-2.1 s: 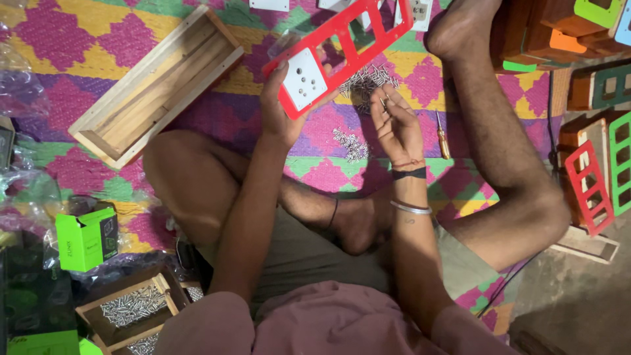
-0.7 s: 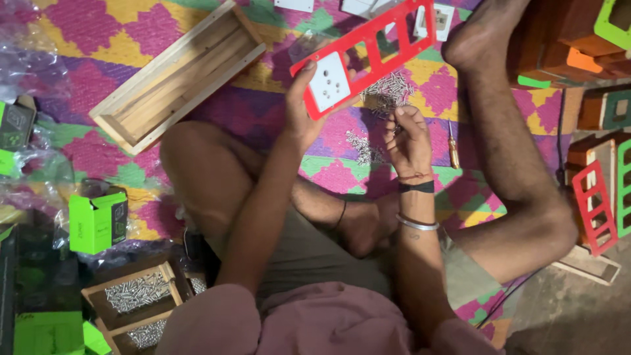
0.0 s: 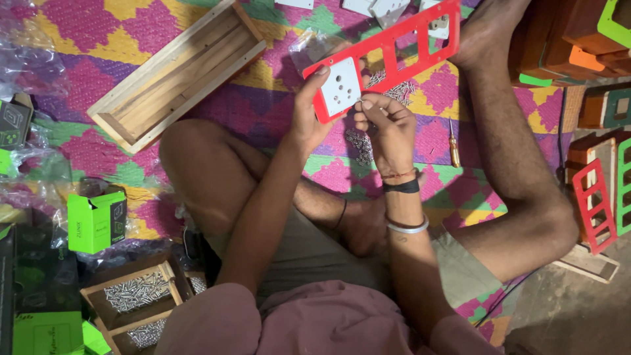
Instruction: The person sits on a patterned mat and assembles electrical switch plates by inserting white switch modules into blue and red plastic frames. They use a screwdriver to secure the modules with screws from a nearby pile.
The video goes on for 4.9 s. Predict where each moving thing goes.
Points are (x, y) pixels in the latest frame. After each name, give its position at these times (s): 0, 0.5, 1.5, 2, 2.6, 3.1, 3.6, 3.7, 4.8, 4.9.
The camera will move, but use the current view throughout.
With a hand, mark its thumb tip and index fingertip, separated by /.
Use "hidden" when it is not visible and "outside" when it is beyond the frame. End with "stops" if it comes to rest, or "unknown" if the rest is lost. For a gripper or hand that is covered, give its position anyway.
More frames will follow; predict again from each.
red plastic switch plate: (385, 57) (386, 59) (360, 45) (380, 52) (381, 52) (380, 49) (384, 50) (385, 51) (388, 56) (388, 55)
white socket module: (340, 86) (341, 88) (321, 75) (332, 82) (331, 81) (332, 81) (335, 82) (335, 82) (341, 85) (342, 85)
handful of small silver screws: (367, 106) (362, 107) (380, 123) (378, 116) (351, 127) (374, 122) (359, 117) (350, 118) (357, 126) (357, 125)
left hand: (324, 68)/(345, 46) (329, 76)/(348, 53) (303, 59)/(321, 39) (311, 62)/(333, 40) (310, 62)/(332, 40) (309, 62)/(332, 40) (312, 62)/(336, 42) (314, 62)/(337, 42) (318, 67)/(342, 46) (320, 68)/(342, 47)
right hand: (369, 105)/(365, 98) (362, 104)/(362, 107) (385, 120)/(379, 104) (386, 119)/(383, 109) (358, 128)/(351, 120) (381, 120)/(381, 120) (368, 122)/(364, 113) (358, 122)/(353, 113) (340, 121)/(340, 112) (340, 120)/(341, 113)

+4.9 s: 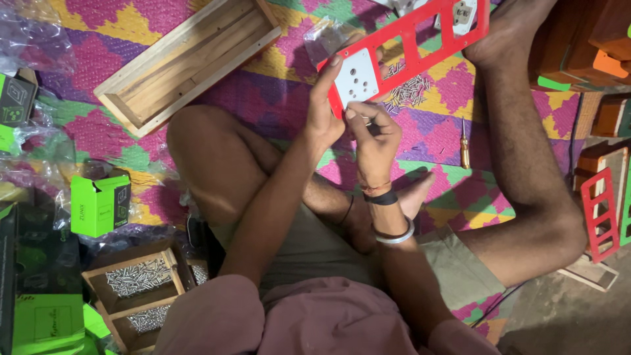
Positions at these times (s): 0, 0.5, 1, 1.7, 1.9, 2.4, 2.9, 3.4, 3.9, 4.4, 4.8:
red plastic switch plate: (406, 49) (387, 39) (382, 33) (396, 46) (410, 56) (427, 66) (425, 70) (397, 50) (400, 48) (415, 57) (434, 59)
white socket module: (356, 78) (341, 69) (337, 67) (351, 76) (359, 83) (366, 92) (366, 95) (351, 78) (355, 78) (361, 82) (361, 83)
handful of small silver screws: (369, 120) (374, 119) (384, 125) (391, 115) (396, 114) (405, 81) (396, 74) (398, 114) (398, 108) (378, 100) (362, 87)
left hand: (335, 59)/(359, 39) (317, 50)/(346, 35) (312, 48)/(336, 25) (330, 55)/(355, 37) (340, 62)/(365, 45) (350, 73)/(376, 54) (355, 75)/(379, 58) (332, 55)/(357, 38) (335, 55)/(361, 38) (338, 59)/(366, 42) (341, 61)/(376, 47)
right hand: (351, 114)/(352, 107) (379, 117)/(376, 105) (390, 121)/(384, 106) (397, 110)/(392, 117) (402, 105)/(395, 100) (400, 76)/(396, 71) (389, 72)/(401, 73) (405, 117)/(403, 99) (406, 115)/(400, 103) (386, 103)/(379, 97) (366, 85)/(361, 82)

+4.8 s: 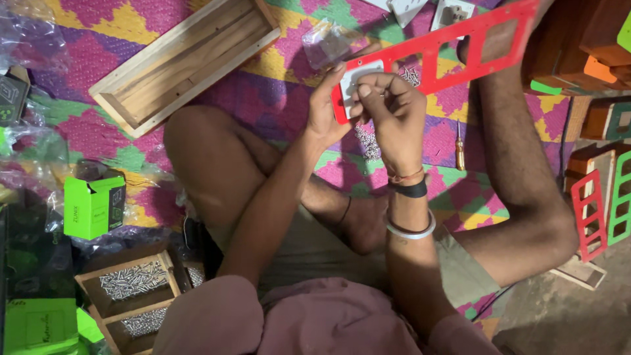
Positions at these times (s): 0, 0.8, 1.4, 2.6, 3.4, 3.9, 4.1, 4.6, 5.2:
red plastic switch plate: (431, 62) (422, 64) (414, 61) (448, 76) (407, 49) (364, 43) (365, 42) (364, 39) (375, 39)
white socket module: (359, 85) (359, 88) (360, 85) (393, 107) (366, 87) (339, 72) (340, 71) (343, 68) (348, 72)
small metal nut: hidden hidden hidden hidden hidden hidden hidden (399, 106) (387, 114)
left hand: (339, 63)/(374, 49) (345, 61)/(376, 50) (325, 56)/(368, 46) (398, 133)/(411, 99) (337, 70)/(369, 71) (308, 59)/(337, 56) (309, 60)/(339, 56) (311, 57)/(339, 53) (316, 59)/(347, 56)
right hand: (364, 87)/(360, 84) (355, 79)/(356, 76) (420, 90)/(410, 106) (455, 79)/(448, 99) (429, 106)/(419, 118) (397, 135)/(387, 125) (387, 142)/(378, 134) (404, 119)/(402, 106) (385, 112)/(386, 113)

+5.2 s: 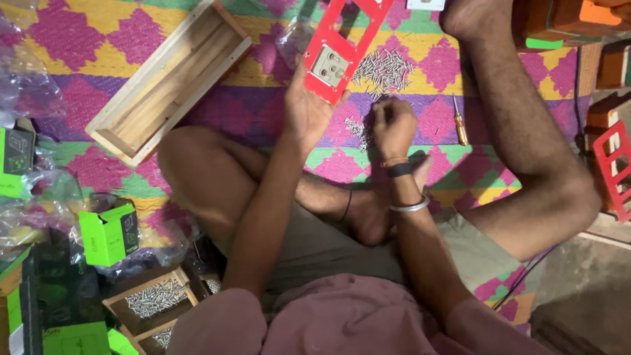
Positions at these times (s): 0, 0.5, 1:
red plastic switch plate: (350, 28) (364, 31) (362, 31)
small metal nut: (379, 101) (361, 71) (359, 68)
left hand: (294, 59)/(326, 51) (307, 62)/(344, 56) (303, 60)/(338, 53)
right hand: (377, 99)/(378, 100) (368, 67)/(364, 68) (365, 65)/(363, 62)

